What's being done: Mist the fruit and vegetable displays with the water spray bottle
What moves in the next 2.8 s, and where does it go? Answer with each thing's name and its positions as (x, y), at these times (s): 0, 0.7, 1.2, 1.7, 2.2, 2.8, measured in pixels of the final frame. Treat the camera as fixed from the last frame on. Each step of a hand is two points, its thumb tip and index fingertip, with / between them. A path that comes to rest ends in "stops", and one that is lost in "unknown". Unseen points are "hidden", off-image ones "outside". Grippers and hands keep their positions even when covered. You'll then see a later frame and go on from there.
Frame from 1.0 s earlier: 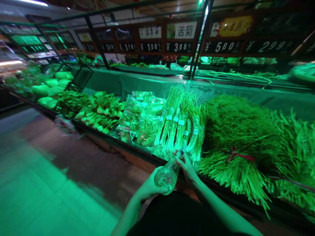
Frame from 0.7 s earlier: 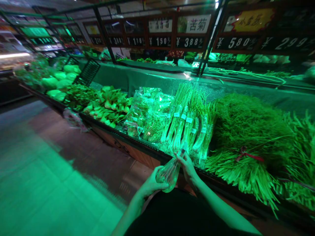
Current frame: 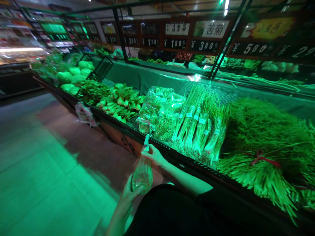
clear plastic spray bottle: (143, 170) (150, 148) (131, 149) (112, 150) (143, 148) (121, 134)
left hand: (143, 184)/(138, 171) (145, 160)/(146, 148) unknown
right hand: (139, 154)/(143, 150) (154, 136)/(156, 136) unknown

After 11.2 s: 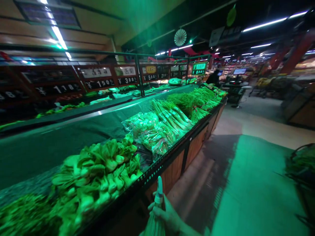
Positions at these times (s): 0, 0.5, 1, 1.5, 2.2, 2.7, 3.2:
clear plastic spray bottle: (157, 220) outside outside hidden hidden hidden hidden
right hand: (154, 209)/(153, 197) (157, 226)/(157, 212) outside unknown

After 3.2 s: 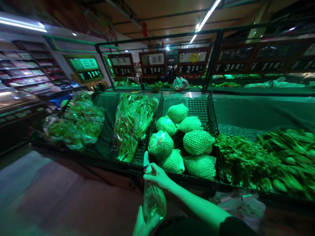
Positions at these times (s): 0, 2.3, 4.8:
clear plastic spray bottle: (153, 194) (189, 157) (192, 180)
right hand: (143, 177)/(146, 171) (188, 137)/(188, 138) (186, 164)/(192, 160)

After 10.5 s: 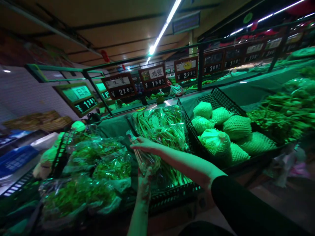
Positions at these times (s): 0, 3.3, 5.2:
clear plastic spray bottle: (145, 157) outside (45, 212)
left hand: (150, 165)/(145, 159) outside (89, 217)/(92, 201)
right hand: (129, 147)/(133, 144) (126, 209)/(140, 195) outside/(14, 198)

